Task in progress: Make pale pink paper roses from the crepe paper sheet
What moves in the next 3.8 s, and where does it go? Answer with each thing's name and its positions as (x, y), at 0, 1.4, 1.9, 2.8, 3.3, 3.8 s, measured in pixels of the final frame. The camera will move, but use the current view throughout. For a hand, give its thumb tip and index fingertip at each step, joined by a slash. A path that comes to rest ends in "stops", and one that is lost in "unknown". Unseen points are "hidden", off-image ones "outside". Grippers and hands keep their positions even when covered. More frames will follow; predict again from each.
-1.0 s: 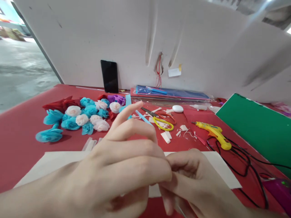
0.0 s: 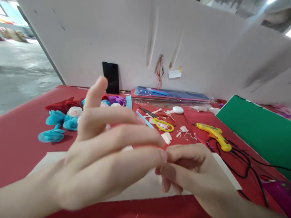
pale pink crepe paper rosebud: hidden (167, 187) (169, 188) (175, 159) (169, 142) (163, 153)
right hand: (152, 174)/(158, 188) (169, 164)/(159, 168) (169, 168)/(157, 169) (161, 162)/(164, 177) (164, 155)/(159, 170) (164, 168)/(161, 191)

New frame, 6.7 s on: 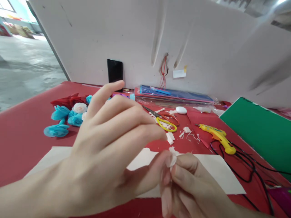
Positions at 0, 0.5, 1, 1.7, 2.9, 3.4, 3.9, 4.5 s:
pale pink crepe paper rosebud: (172, 158) (175, 157) (170, 157) (190, 166) (183, 181) (179, 183) (174, 172) (170, 168)
left hand: (164, 141)/(161, 145) (163, 148)/(165, 153) (160, 143)/(164, 151) (160, 149)/(171, 166) (168, 167)/(171, 185) unknown
right hand: (170, 163)/(166, 195) (168, 170)/(166, 187) (162, 165)/(152, 189) (188, 155)/(173, 155) (188, 165)/(173, 161) (188, 170)/(171, 164) (185, 164)/(169, 159) (186, 164)/(169, 161)

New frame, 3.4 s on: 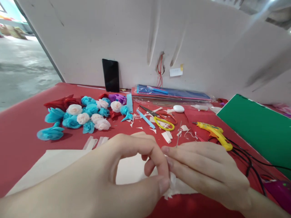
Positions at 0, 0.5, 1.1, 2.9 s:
pale pink crepe paper rosebud: (171, 185) (167, 173) (162, 170) (160, 190)
right hand: (180, 171)/(164, 165) (178, 165)/(162, 159) (178, 165)/(163, 161) (164, 190)/(162, 187)

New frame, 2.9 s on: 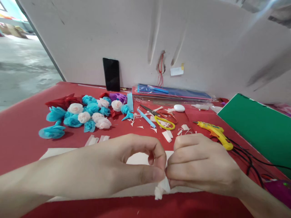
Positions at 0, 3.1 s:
pale pink crepe paper rosebud: (161, 188) (160, 166)
left hand: (159, 174)/(158, 180) (155, 157)/(172, 179)
right hand: (166, 187)/(163, 185) (162, 175)/(162, 185)

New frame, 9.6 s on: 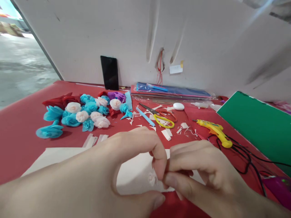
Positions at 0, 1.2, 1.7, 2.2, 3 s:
right hand: (160, 176)/(157, 196) (162, 173)/(172, 207) (165, 170)/(169, 203) (151, 170)/(161, 194) (149, 167)/(159, 199)

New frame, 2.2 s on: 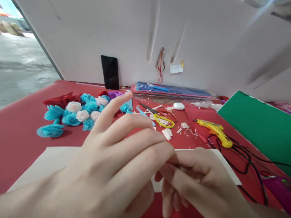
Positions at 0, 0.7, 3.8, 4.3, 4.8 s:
right hand: (151, 169)/(161, 193) (150, 166)/(160, 198) (165, 160)/(163, 178) (175, 164)/(168, 157) unknown

